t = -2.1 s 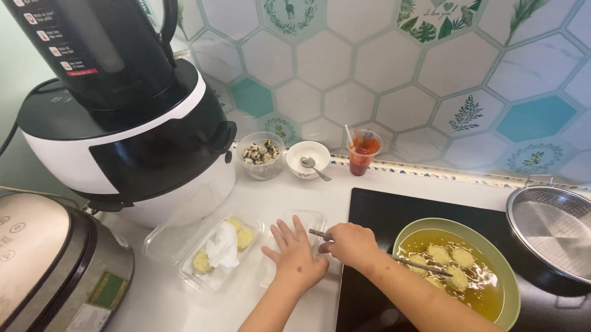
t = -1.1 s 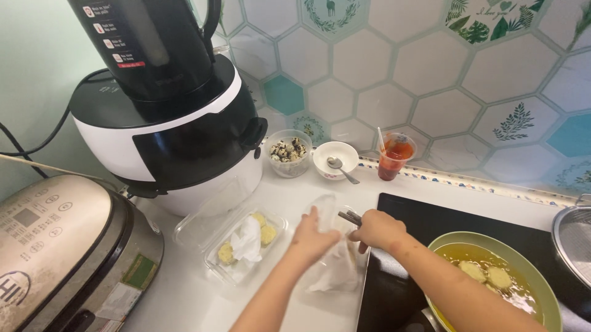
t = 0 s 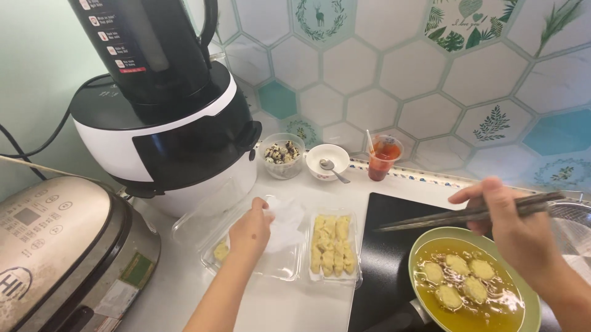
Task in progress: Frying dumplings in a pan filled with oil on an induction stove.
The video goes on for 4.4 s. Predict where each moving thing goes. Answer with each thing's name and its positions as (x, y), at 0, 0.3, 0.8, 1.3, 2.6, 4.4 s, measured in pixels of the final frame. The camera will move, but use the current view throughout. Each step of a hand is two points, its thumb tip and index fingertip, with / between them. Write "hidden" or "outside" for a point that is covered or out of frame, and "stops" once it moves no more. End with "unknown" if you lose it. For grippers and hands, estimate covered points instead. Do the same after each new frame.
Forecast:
pair of long dark chopsticks: (471, 214) (404, 239) (373, 240) (421, 236) outside (478, 275)
white paper cover sheet: (284, 224) (269, 220) (270, 235) stops
long pale yellow dumpling: (343, 228) (343, 228) (343, 228) (345, 211) (501, 312) (497, 310)
left hand: (271, 218)/(263, 207) (285, 259)/(287, 230) (312, 289)/(314, 264) (339, 306)/(339, 294) outside/(354, 318) (316, 286)/(321, 294)
right hand: (492, 183)/(459, 203) (416, 236)/(404, 235) (381, 231)/(373, 238) (448, 228)/(426, 232) outside/(570, 328) (513, 268)/(488, 270)

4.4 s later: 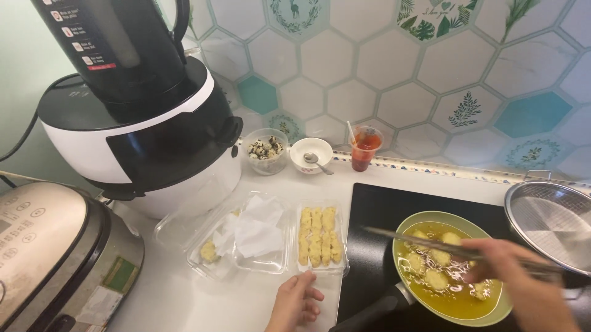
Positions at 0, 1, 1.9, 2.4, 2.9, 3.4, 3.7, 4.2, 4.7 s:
pair of long dark chopsticks: (462, 252) (566, 298) (371, 259) (398, 256) (453, 251) (579, 318) (564, 299) (354, 254) (364, 250)
long pale yellow dumpling: (336, 248) (336, 248) (336, 248) (329, 240) (359, 212) (474, 293) (465, 294) stops
right hand: (493, 243)/(471, 246) outside/(577, 295) (369, 265)/(367, 258) (413, 253)/(397, 254) (490, 252)/(460, 249) outside/(585, 307) outside/(571, 290) (363, 257)/(355, 254) (379, 241)/(364, 246)

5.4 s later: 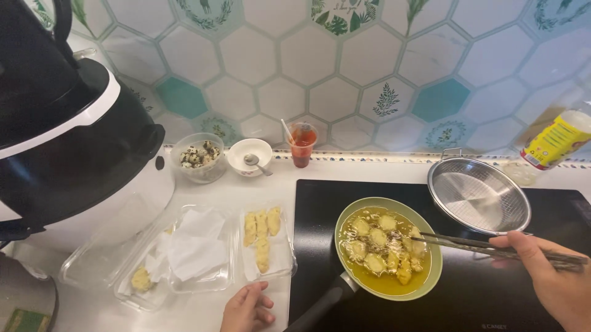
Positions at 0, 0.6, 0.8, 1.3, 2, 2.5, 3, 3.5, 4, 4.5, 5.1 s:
pair of long dark chopsticks: (499, 250) (471, 233) (392, 236) (300, 239) (340, 235) (492, 270) (488, 267) (481, 273) (520, 258) (495, 262) (504, 281)
long pale yellow dumpling: (274, 220) (274, 220) (274, 220) (274, 220) (267, 223) (383, 267) (403, 275) (396, 275) stops
left hand: (257, 286)/(266, 286) (261, 286)/(269, 287) (263, 285)/(272, 286) (264, 284)/(275, 285) (262, 285)/(271, 286) (258, 286)/(266, 287) (312, 318)/(305, 303) (316, 317)/(310, 297) (310, 306)/(303, 286) (319, 303)/(303, 298) (318, 306)/(305, 297)
right hand: (514, 234)/(498, 240) (503, 226)/(481, 229) (410, 235)/(395, 230) (300, 240)/(300, 239) (369, 221)/(350, 230) (527, 247)/(509, 256) (493, 271)/(486, 266) (504, 263)/(487, 265) outside/(543, 265) (559, 277)/(523, 270) (517, 268)/(498, 267)

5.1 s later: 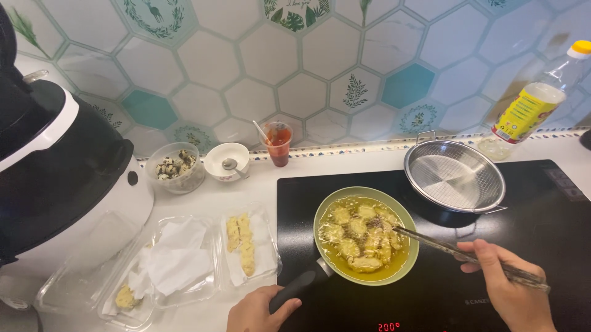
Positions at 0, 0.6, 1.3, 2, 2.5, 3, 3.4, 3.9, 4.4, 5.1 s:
pair of long dark chopsticks: (471, 258) (453, 250) (440, 285) (459, 269) (436, 254) (437, 258) (417, 259) (401, 268) (437, 240) (435, 249)
right hand: (481, 244)/(465, 245) (452, 245)/(448, 239) (439, 291)/(432, 280) (459, 277)/(449, 264) (430, 255)/(425, 247) (432, 265)/(427, 255) (409, 271)/(401, 261) (393, 284)/(388, 264) (471, 222)/(439, 236) (435, 257)/(425, 243)

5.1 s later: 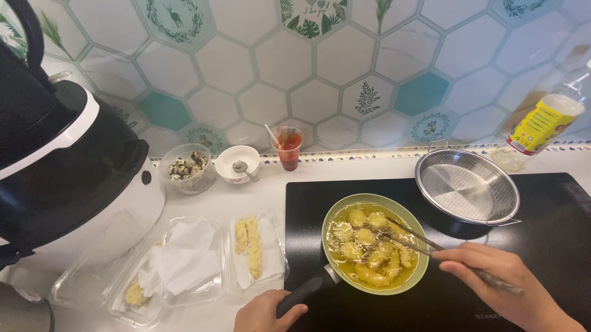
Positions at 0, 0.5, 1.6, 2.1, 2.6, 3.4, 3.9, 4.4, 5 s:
pair of long dark chopsticks: (450, 258) (430, 247) (467, 238) (410, 247) (422, 223) (421, 249) (397, 258) (422, 234) (386, 290)
right hand: (449, 266)/(439, 252) (423, 262)/(417, 245) (476, 232)/(464, 230) (406, 269)/(398, 256) (422, 230)/(410, 224) (421, 253)/(410, 242) (388, 272)/(384, 254) (444, 214)/(421, 227) (401, 324)/(395, 309)

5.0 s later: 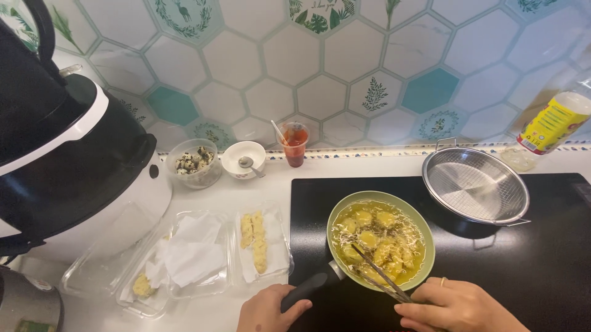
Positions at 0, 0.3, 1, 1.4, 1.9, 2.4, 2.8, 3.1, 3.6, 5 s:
pair of long dark chopsticks: (392, 288) (413, 292) (446, 261) (452, 250) (471, 238) (474, 258) (464, 269) (498, 277) (481, 273) (448, 233)
right hand: (408, 322)/(402, 308) (401, 314)/(399, 295) (462, 241)/(444, 254) (462, 236)/(444, 241) (482, 225)/(462, 231) (483, 246)/(466, 248) (472, 256)/(457, 263) (506, 256)/(491, 266) (484, 260)/(472, 267) (490, 220)/(474, 228)

